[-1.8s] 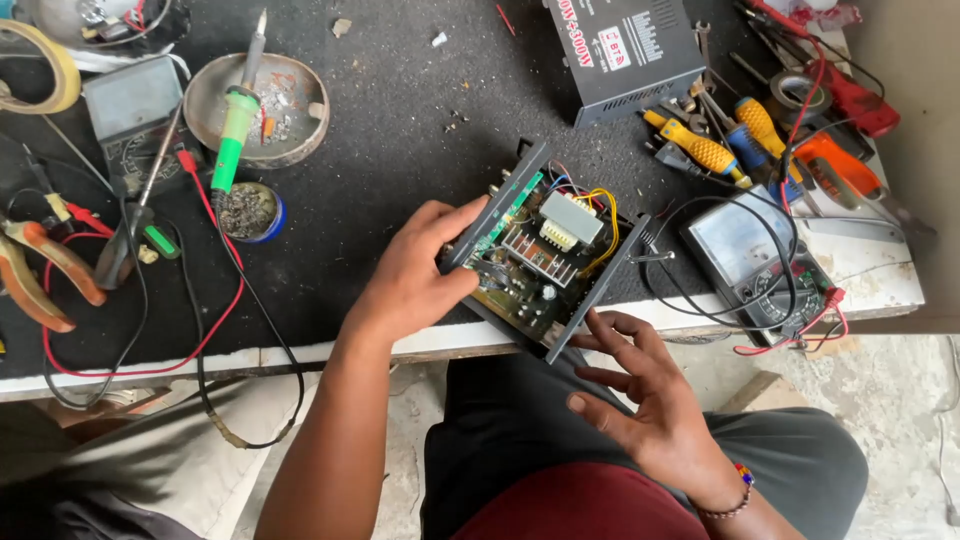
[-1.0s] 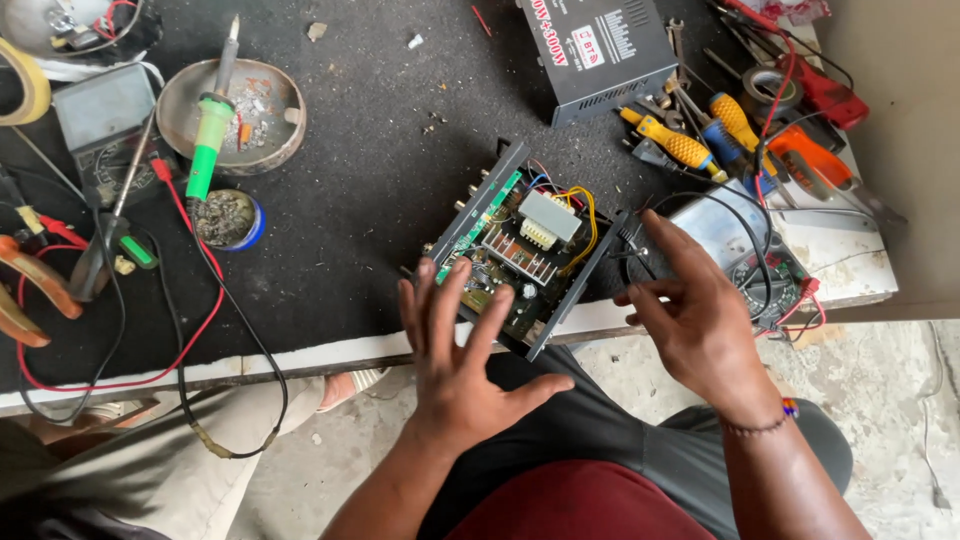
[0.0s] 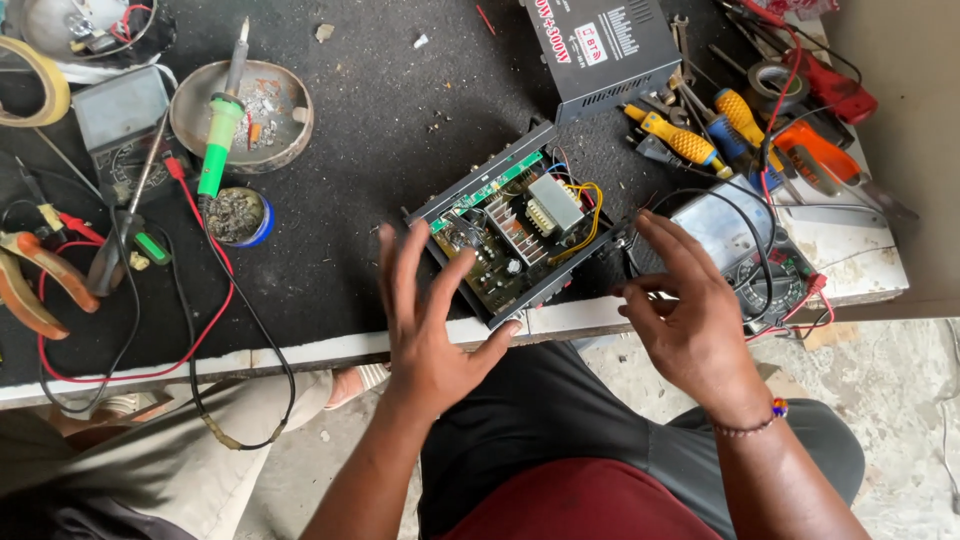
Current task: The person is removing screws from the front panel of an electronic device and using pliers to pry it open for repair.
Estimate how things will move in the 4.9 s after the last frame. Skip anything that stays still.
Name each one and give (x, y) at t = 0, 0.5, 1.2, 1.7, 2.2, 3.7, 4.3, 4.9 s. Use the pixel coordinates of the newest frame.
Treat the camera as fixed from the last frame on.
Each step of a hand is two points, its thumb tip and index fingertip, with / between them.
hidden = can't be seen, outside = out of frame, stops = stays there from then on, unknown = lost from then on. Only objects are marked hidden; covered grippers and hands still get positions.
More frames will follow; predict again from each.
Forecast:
open black amplifier chassis: (513, 225) (521, 240) (536, 239) (544, 249) (547, 250) (548, 232) stops
left hand: (516, 317)/(473, 257) (531, 347)/(521, 342) (505, 315)/(453, 240) (509, 344)/(473, 278) (503, 340)/(459, 266) (430, 277)/(458, 237) (444, 269)/(462, 241) (443, 286)/(461, 256)
right hand: (631, 289)/(637, 223) (576, 346)/(586, 280) (570, 325)/(606, 264) (609, 327)/(625, 266) (610, 324)/(623, 262) (648, 299)/(646, 240) (645, 300)/(646, 238) (632, 326)/(642, 268)

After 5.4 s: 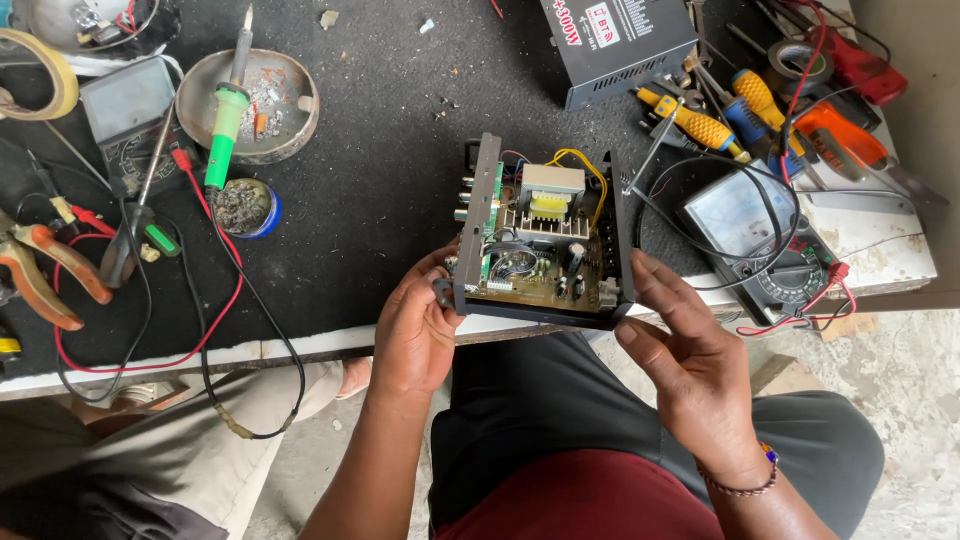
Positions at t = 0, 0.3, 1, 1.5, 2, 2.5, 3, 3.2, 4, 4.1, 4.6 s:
open black amplifier chassis: (543, 233) (535, 237) (535, 234) (535, 237) (533, 247) (533, 248) (525, 232) (520, 223) (531, 227) stops
left hand: (438, 276)/(456, 250) (430, 273)/(447, 249) (433, 274)/(452, 250) (432, 287)/(454, 255) (479, 267)/(449, 244) (479, 283)/(440, 204) (494, 277)/(408, 226) (497, 274)/(413, 233) (484, 307)/(420, 234) (472, 293)/(425, 222) (432, 223)/(433, 175)
right hand: (625, 332)/(633, 272) (620, 337)/(622, 281) (622, 334)/(628, 277) (624, 335)/(629, 281) (611, 332)/(620, 296) (589, 339)/(614, 301) (612, 272)/(621, 234) (607, 280)/(624, 234) (638, 253)/(642, 214) (638, 253)/(641, 214) (577, 334)/(606, 319)

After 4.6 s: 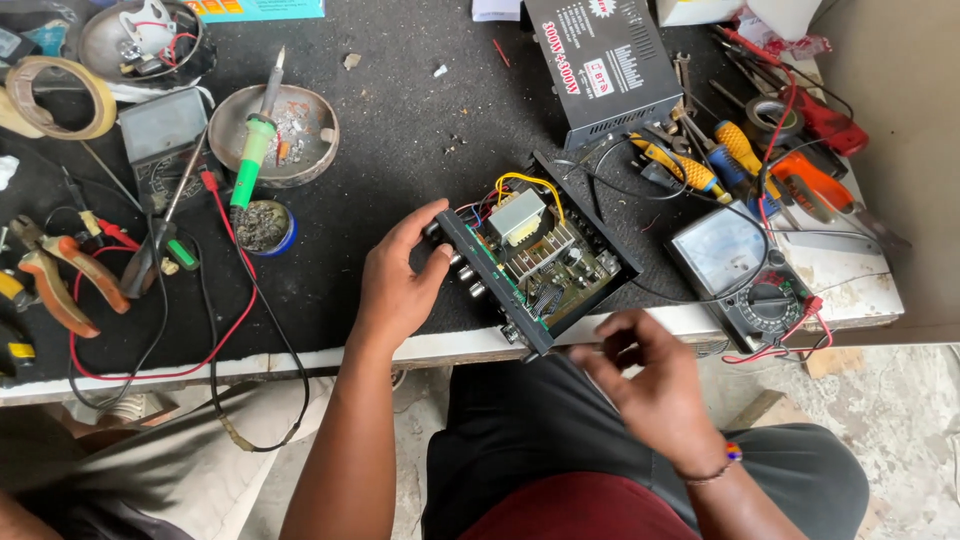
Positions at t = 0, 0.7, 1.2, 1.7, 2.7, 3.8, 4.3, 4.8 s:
left hand: (443, 247)/(445, 203) (446, 265)/(438, 225) (460, 309)/(434, 287) (481, 346)/(463, 333) (565, 313)/(565, 283) (575, 307)/(567, 287) (550, 306)/(561, 280) (496, 321)/(483, 286)
right hand: (575, 354)/(602, 341) (531, 383)/(568, 343) (594, 339)/(602, 302) (630, 305)/(640, 271) (614, 318)/(613, 317) (593, 310)/(597, 317) (609, 310)/(603, 318) (592, 308)/(603, 309)

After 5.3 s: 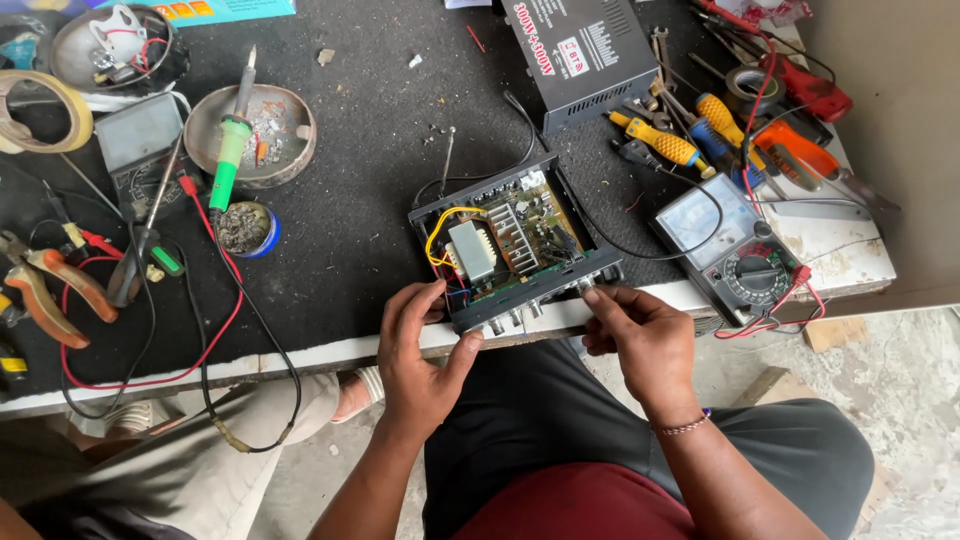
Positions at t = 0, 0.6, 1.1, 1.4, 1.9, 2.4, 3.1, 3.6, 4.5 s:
open black amplifier chassis: (513, 245) (512, 245) (510, 244) (513, 244) (515, 244) (518, 248) (511, 242) (518, 231) (495, 231)
left hand: (478, 331)/(438, 282) (490, 333)/(454, 305) (489, 319)/(452, 312) (492, 317)/(455, 324) (485, 316)/(445, 327) (474, 294)/(443, 295) (448, 271)/(429, 260) (516, 286)/(507, 193) (506, 270)/(500, 186)
right hand: (587, 293)/(594, 295) (540, 314)/(535, 333) (536, 312)/(530, 325) (538, 311)/(532, 322) (537, 311)/(530, 321) (588, 298)/(642, 228) (584, 267)/(590, 194) (577, 256)/(583, 174) (516, 257)/(510, 233)

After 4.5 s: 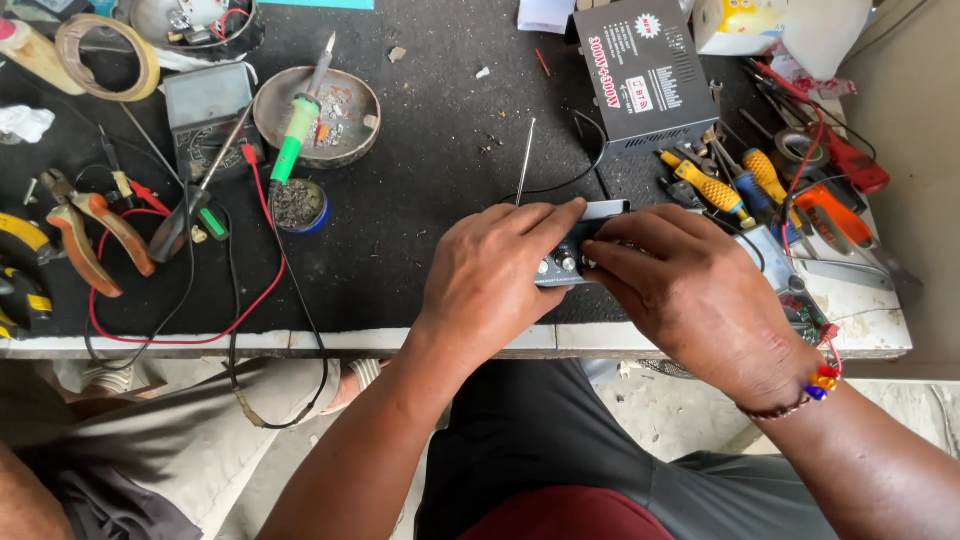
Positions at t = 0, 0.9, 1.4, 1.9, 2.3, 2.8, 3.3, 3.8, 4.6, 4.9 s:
open black amplifier chassis: (567, 245) (565, 243) (603, 238) (609, 229) (612, 232) (605, 226) (605, 220) stops
black metal cover labelled 300W+300W: (645, 77) (645, 77) (645, 77) (645, 77) (645, 77) (652, 51) outside (594, 7) (586, 45) (586, 45)
left hand: (563, 284)/(579, 203) (572, 287)/(579, 203) (596, 257)/(593, 246) (601, 250)/(590, 242) (600, 251)/(593, 239) (601, 252)/(593, 240) (602, 246)/(594, 238) stops
right hand: (590, 272)/(586, 249) (589, 274)/(588, 251) (733, 199)/(741, 180) (749, 186)/(755, 173) (806, 182)/(812, 170) (696, 97)/(705, 91) (757, 31)/(751, 37) (675, 19)/(663, 18) (676, 106)/(688, 104) (687, 115)/(692, 117)

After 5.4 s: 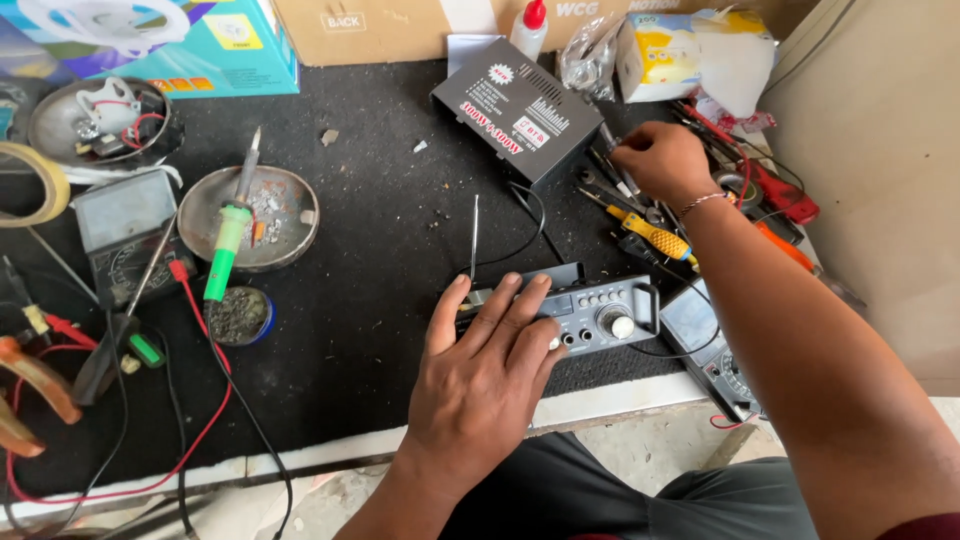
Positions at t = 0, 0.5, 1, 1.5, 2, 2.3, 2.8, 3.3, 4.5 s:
clear tester screwdriver: (618, 158) (722, 97) (623, 409) (608, 379) (596, 379) (584, 382) (583, 380) (587, 400) (690, 254)
small silver knob: (554, 342) (554, 342) (554, 342) (554, 342) (548, 331) (547, 330) (544, 328) (542, 313) hidden
left hand: (560, 346)/(551, 334) (530, 347)/(550, 329) (539, 333)/(551, 324) (536, 331)/(552, 324) (532, 327)/(549, 326) (537, 328)/(548, 329) (535, 329)/(546, 328) (548, 331)/(551, 300) (541, 355)/(548, 300)
right hand: (617, 152)/(620, 156) (719, 123)/(732, 91) (622, 433)/(607, 385) (625, 414)/(603, 373) (618, 420)/(592, 374) (594, 416)/(579, 372) (593, 417)/(577, 367) (594, 431)/(593, 371) (657, 268)/(665, 262)

